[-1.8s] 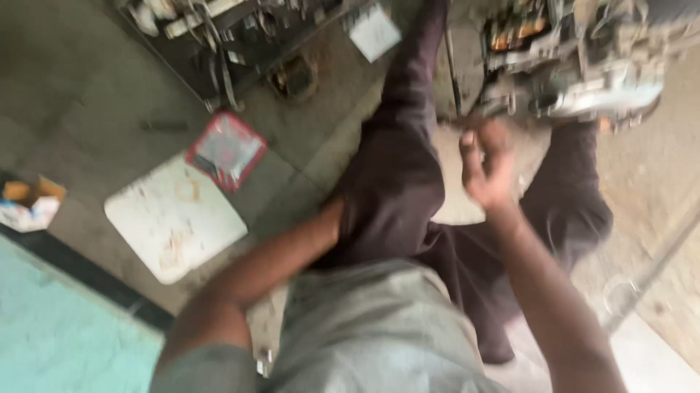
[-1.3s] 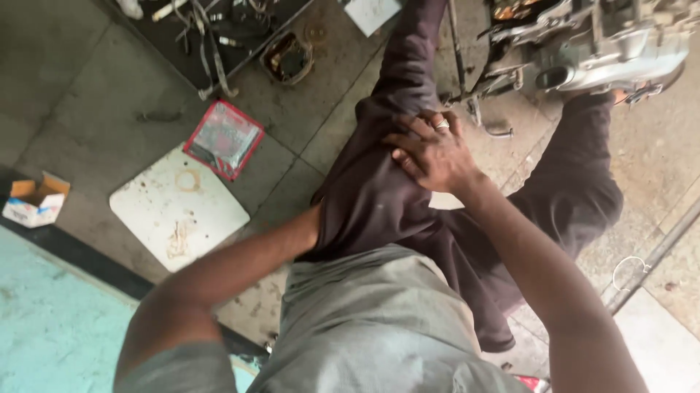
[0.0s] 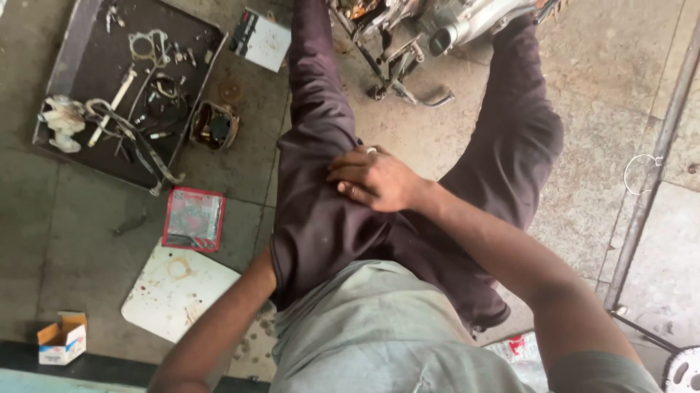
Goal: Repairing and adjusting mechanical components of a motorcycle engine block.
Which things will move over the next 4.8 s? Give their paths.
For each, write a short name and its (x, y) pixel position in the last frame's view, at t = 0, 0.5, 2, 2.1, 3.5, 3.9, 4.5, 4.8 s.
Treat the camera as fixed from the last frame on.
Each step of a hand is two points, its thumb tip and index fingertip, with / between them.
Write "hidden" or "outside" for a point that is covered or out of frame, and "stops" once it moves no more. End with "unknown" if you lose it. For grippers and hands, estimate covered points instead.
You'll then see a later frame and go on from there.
left hand: (297, 303)/(303, 263) (316, 259)/(322, 210) unknown
right hand: (343, 187)/(332, 176) (342, 186)/(334, 166) (419, 50)/(423, 57) (417, 35)/(417, 42) unknown

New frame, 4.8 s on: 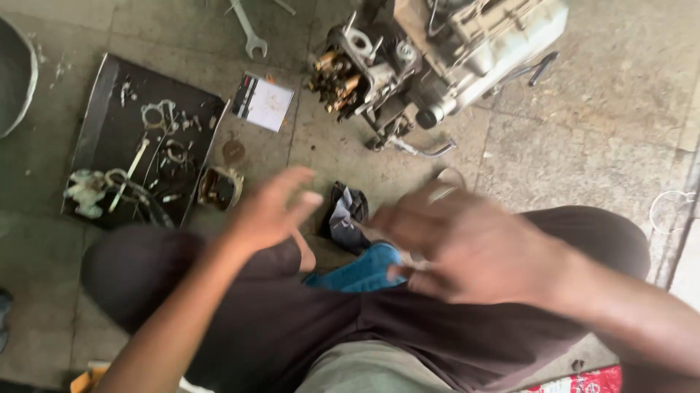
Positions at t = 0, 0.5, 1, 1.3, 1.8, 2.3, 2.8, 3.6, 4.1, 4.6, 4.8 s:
silver ring spanner: hidden hidden hidden hidden hidden hidden hidden hidden hidden (201, 167) (295, 193)
left hand: (310, 202)/(302, 177) (363, 246)/(363, 241) (329, 126)/(319, 125) (372, 89)/(371, 88) (418, 73)/(390, 62) (424, 66)/(397, 51) (435, 77)/(424, 63) (353, 146)/(352, 140) (214, 245)/(176, 230) (223, 286)/(185, 273) (187, 200)/(184, 178)
right hand: (418, 262)/(388, 212) (626, 188)/(599, 183) (636, 170)/(615, 154) (592, 96)/(605, 81) (636, 123)/(640, 122) (637, 111)/(639, 110) (617, 98)/(614, 98) (511, 121)/(524, 91) (154, 34)/(169, 22) (214, 175)/(223, 184) (295, 207)/(296, 214)

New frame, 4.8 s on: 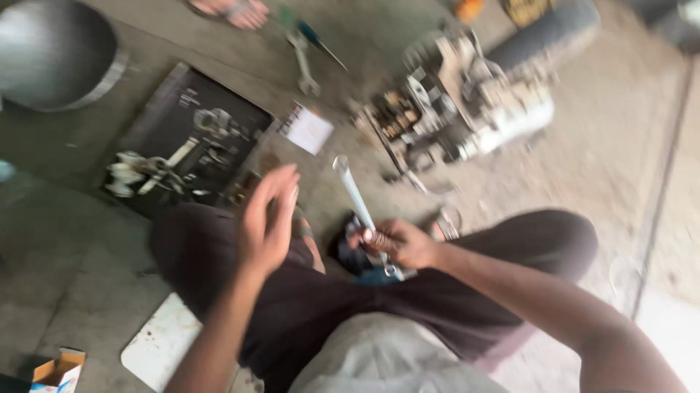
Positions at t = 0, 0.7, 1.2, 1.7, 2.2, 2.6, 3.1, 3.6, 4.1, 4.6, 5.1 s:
silver ring spanner: (364, 216) (438, 174) (439, 177) (436, 172) (422, 164) (427, 161) (426, 179) (431, 166) (445, 150) (431, 159) (389, 154)
left hand: (298, 193)/(298, 174) (415, 116)/(406, 123) (410, 119)/(402, 124) (400, 107)/(394, 102) (402, 132)/(414, 103) (407, 122)/(412, 99) (395, 81)/(390, 76) (405, 127)/(412, 94) (404, 132)/(408, 100) (398, 132)/(401, 105) (406, 128)/(410, 105)
right hand: (365, 228)/(356, 237) (436, 175)/(422, 177) (439, 173)/(430, 165) (437, 171)/(430, 154) (420, 159)/(418, 155) (420, 155)/(425, 163) (440, 174)/(431, 189) (430, 162)/(426, 155) (440, 142)/(439, 151) (426, 154)/(427, 159) (370, 155)/(364, 159)

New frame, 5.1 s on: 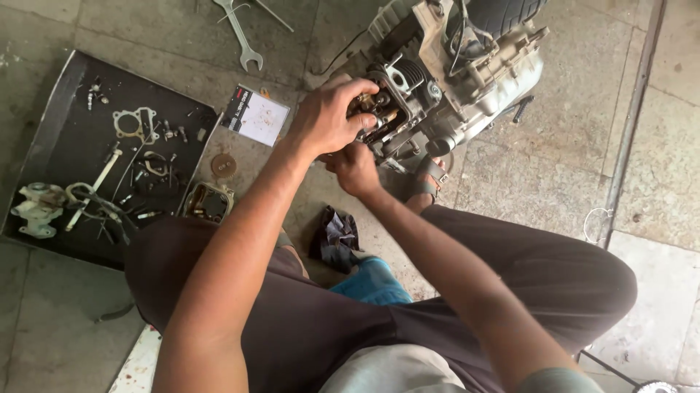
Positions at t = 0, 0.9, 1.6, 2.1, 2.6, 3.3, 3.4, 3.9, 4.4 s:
silver ring spanner: (355, 144) (419, 156) (376, 170) (409, 171) (402, 159) (367, 155) (367, 150) (350, 155) (340, 138)
left hand: (372, 121)/(373, 89) (375, 134)/(370, 91) (367, 123)/(367, 86) (371, 138)/(369, 92) (371, 124)/(368, 87) (334, 119)/(330, 101) (333, 116)/(333, 104) (343, 108)/(328, 109) (341, 125)/(329, 114)
right hand: (333, 150)/(327, 153) (416, 149)/(428, 161) (352, 163)/(359, 173) (395, 169)/(407, 178) (387, 161)/(392, 172) (357, 151)/(361, 159) (358, 145)/(365, 156) (343, 157)/(344, 151) (320, 156)/(324, 145)

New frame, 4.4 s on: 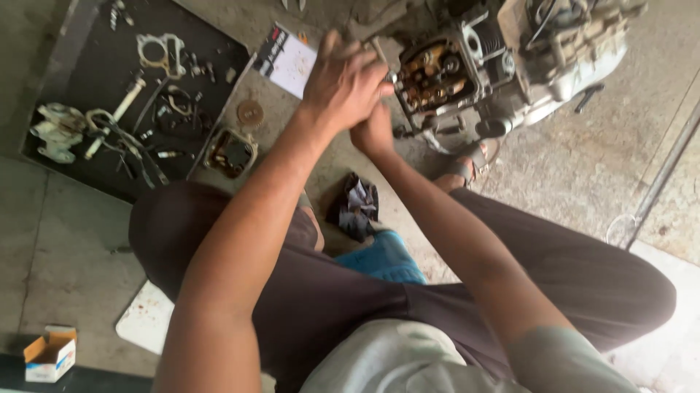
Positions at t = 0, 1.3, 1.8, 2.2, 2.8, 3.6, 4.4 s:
silver ring spanner: (380, 100) (397, 138) (418, 123) (420, 128) (423, 137) (386, 141) (398, 136)
left hand: (392, 90)/(381, 74) (400, 92)/(389, 91) (397, 65)/(391, 78) (396, 82)/(383, 65) (392, 69)/(387, 85) (395, 109)/(382, 106) (402, 111)/(393, 95)
right hand: (354, 116)/(360, 105) (386, 153)/(384, 149) (407, 132)/(400, 143) (332, 97)/(338, 91) (416, 138)/(409, 136) (367, 153)/(371, 147) (377, 143)/(380, 133)

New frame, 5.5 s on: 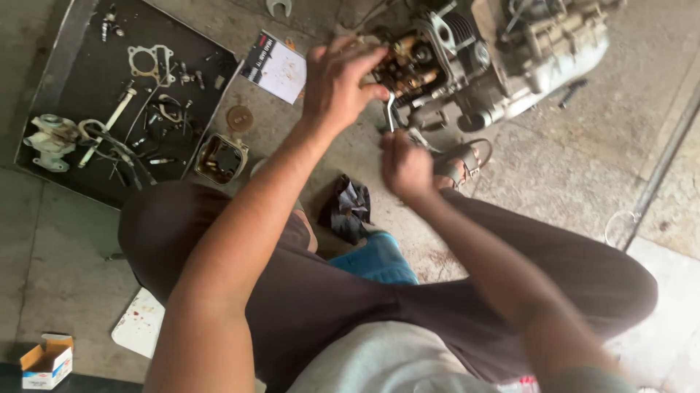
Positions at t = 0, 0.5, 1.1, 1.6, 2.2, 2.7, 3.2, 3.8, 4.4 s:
silver ring spanner: (393, 138) (412, 142) (384, 131) (418, 139) (412, 131) (380, 130) (447, 110) (463, 193) (449, 147)
left hand: (387, 95)/(381, 43) (387, 99)/(386, 47) (390, 97)/(390, 52) (387, 96)/(390, 47) (393, 90)/(384, 56) (385, 95)/(384, 39) (396, 66)/(396, 48) (388, 56)/(378, 57) (401, 61)/(392, 63)
right hand: (388, 134)/(389, 141) (400, 129)/(408, 136) (373, 128)/(369, 131) (399, 136)/(406, 133) (396, 124)/(398, 140) (366, 120)/(365, 121) (426, 91)/(436, 116) (444, 178)/(446, 178) (444, 141)/(431, 127)

